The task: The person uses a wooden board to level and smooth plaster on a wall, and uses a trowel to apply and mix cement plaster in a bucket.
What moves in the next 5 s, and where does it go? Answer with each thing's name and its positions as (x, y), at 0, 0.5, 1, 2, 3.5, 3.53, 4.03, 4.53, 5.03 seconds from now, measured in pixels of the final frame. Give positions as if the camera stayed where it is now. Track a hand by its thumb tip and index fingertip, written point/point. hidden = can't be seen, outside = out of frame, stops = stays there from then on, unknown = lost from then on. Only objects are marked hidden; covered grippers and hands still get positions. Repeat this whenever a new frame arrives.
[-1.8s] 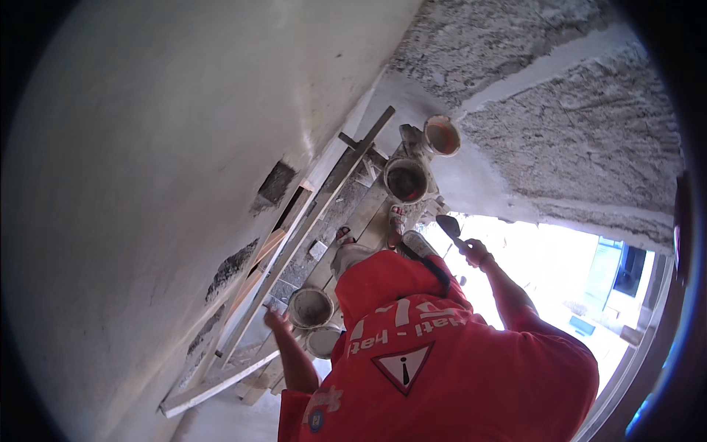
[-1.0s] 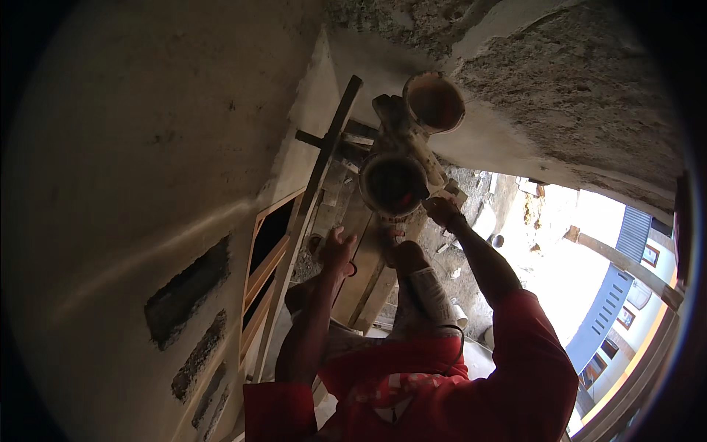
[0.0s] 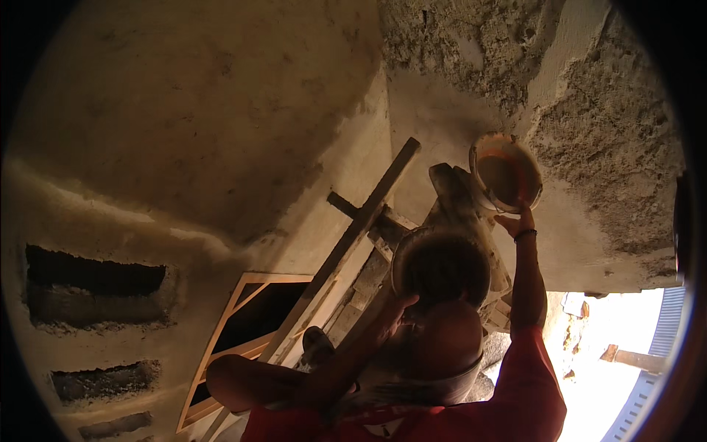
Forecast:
metal trowel with wooden handle: hidden hidden hidden hidden hidden hidden (458, 288) (459, 267) (440, 295)
orange water bucket: (505, 173) (513, 183) (524, 223) (503, 249) (507, 174) stops
left hand: (413, 297)/(410, 293) (414, 301)/(413, 292) (413, 302)/(417, 299) (416, 303)/(417, 293) (415, 304)/(414, 294) (418, 303)/(416, 293) (429, 300)/(420, 287) (415, 294)/(411, 269) (410, 291)/(407, 269)
right hand: (514, 197)/(508, 202) (524, 218)/(523, 212) (554, 264)/(551, 256) (541, 285)/(540, 277) (515, 199)/(515, 192) (518, 198)/(518, 193) (474, 310)/(473, 306) (474, 277)/(468, 265) (474, 301)/(464, 290)

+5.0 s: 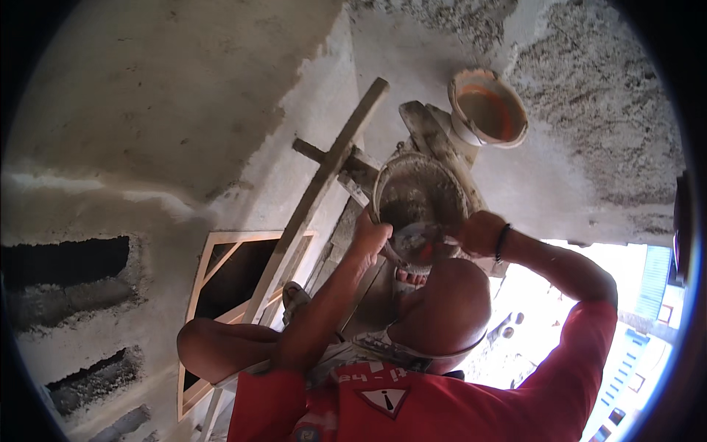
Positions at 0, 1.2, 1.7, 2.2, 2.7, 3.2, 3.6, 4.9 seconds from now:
metal trowel with wooden handle: (425, 234) (416, 239) (435, 201) (427, 230) (439, 202) (419, 226) hidden (416, 220)
grey bucket of cement plaster: (420, 210) (418, 216) (418, 211) (420, 209) (429, 213) (419, 204) (410, 191) (420, 203)
left hand: (391, 231)/(387, 207) (387, 236)/(385, 210) (386, 228)/(382, 197) (386, 225)/(381, 191) (402, 226)/(394, 194) (385, 224)/(376, 195) (375, 214)/(369, 197) (389, 215)/(379, 188)
right hand: (464, 240)/(452, 229) (435, 250)/(433, 252) (454, 216)/(446, 206) (457, 241)/(451, 234) (457, 208)/(458, 204) (438, 241)/(441, 231) (439, 209)/(442, 204) (436, 228)/(446, 226)

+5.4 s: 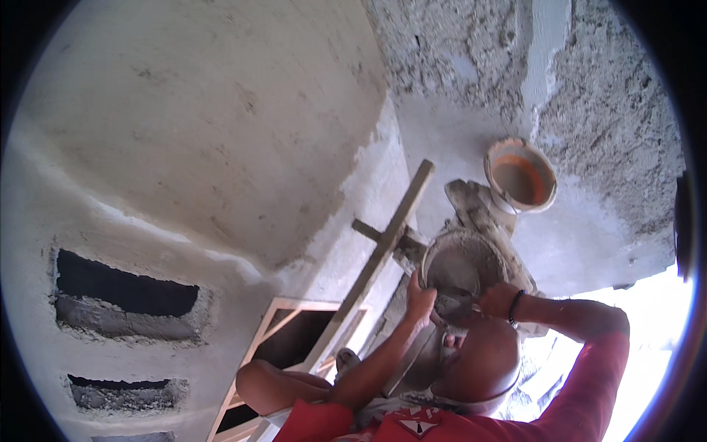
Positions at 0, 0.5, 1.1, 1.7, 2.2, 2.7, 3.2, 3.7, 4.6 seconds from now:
metal trowel with wooden handle: (460, 297) (475, 258) (456, 297) (463, 298) (474, 277) (469, 276) (486, 265) (470, 287) (478, 291)
left hand: (433, 291)/(427, 266) (433, 291)/(428, 265) (432, 292)/(427, 267) (432, 297)/(425, 267) (438, 293)/(431, 268) (425, 296)/(420, 271) (441, 308)/(429, 286) (435, 316)/(431, 306) (422, 302)/(416, 281)
right hand: (486, 308)/(484, 305) (494, 267)/(494, 264) (480, 299)/(478, 300) (483, 304)/(480, 297) (493, 298)/(493, 295) (481, 288)/(480, 280) (491, 277)/(492, 271) (479, 298)/(484, 301) (485, 313)/(488, 305)

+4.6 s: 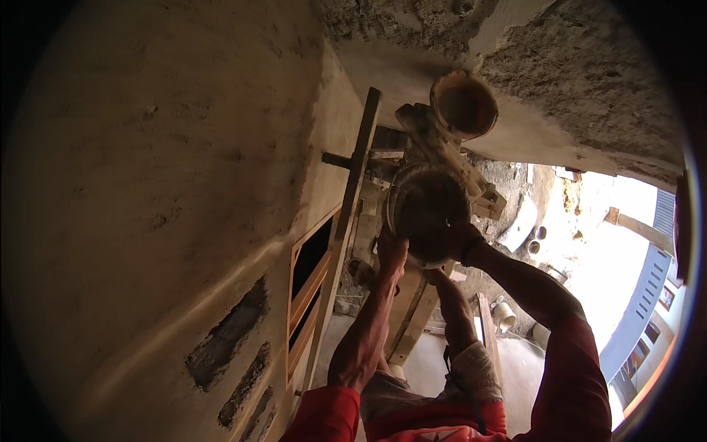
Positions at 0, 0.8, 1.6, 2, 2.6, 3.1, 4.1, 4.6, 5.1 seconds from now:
metal trowel with wooden handle: (437, 224) (454, 206) (454, 202) (465, 183) (460, 200) (459, 192) (454, 220) (443, 245) (449, 201)
grey bucket of cement plaster: (429, 214) (429, 216) (431, 196) (440, 202) (437, 211) (431, 214) (434, 216) (440, 218) (424, 210)
left hand: (404, 241)/(396, 223) (404, 249)/(391, 222) (405, 235)/(397, 215) (414, 237)/(400, 209) (415, 247)/(400, 216) (405, 247)/(399, 226) (406, 247)/(394, 221) (409, 251)/(397, 223) (392, 247)/(377, 215)
right hand: (444, 240)/(445, 231) (464, 228)/(461, 217) (459, 225)/(459, 218) (457, 215)/(466, 193) (466, 223)/(468, 215) (458, 223)/(462, 214) (466, 232)/(462, 223) (456, 254)/(457, 249) (465, 217)/(464, 211)

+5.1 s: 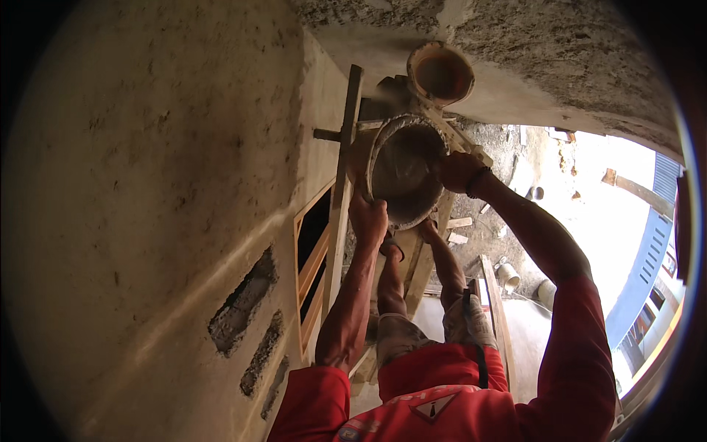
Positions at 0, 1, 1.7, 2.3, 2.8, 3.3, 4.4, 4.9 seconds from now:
metal trowel with wooden handle: (426, 161) (377, 168) (366, 75) (387, 172) (377, 162) (369, 145) (365, 137) (378, 144)
grey bucket of cement plaster: (404, 171) (362, 155) (339, 196) (359, 183) (365, 150) (350, 143) (345, 164) (368, 144)
left hand: (378, 206)/(363, 179) (350, 193)/(340, 178) (337, 222)/(327, 211) (349, 209)/(339, 195) (349, 169)/(342, 151) (338, 167)/(331, 156) (336, 187)/(324, 175) (353, 161)/(343, 145)
right hand: (441, 174)/(441, 170) (401, 190)/(398, 180) (358, 107)/(364, 95) (408, 190)/(400, 179) (389, 167)/(390, 169) (390, 158)/(384, 155) (394, 148)/(385, 139) (395, 148)/(395, 148)

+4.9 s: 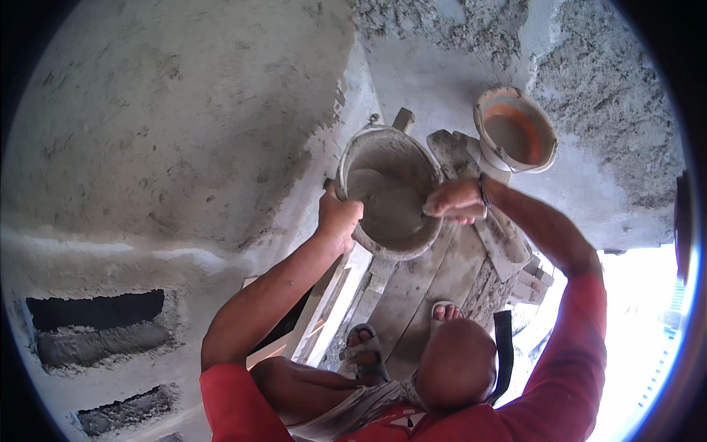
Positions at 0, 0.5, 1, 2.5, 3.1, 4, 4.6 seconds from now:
metal trowel with wooden handle: (407, 203) (393, 179) (393, 79) (397, 174) (430, 46) (416, 139) (395, 197)
grey bucket of cement plaster: (390, 192) (366, 186) (353, 214) (386, 160) (341, 205) (401, 163) (389, 170)
left hand: (356, 212)/(350, 185) (339, 217)/(329, 194) (321, 248)/(309, 230) (354, 185)/(346, 162) (317, 239)/(306, 218) (365, 177)/(366, 149) (353, 188)/(350, 159)
right hand: (433, 216)/(433, 217) (433, 201)/(420, 200) (361, 96)/(367, 93) (437, 186)/(427, 188) (407, 71)/(406, 72) (449, 167)/(444, 157) (434, 202)/(418, 202)

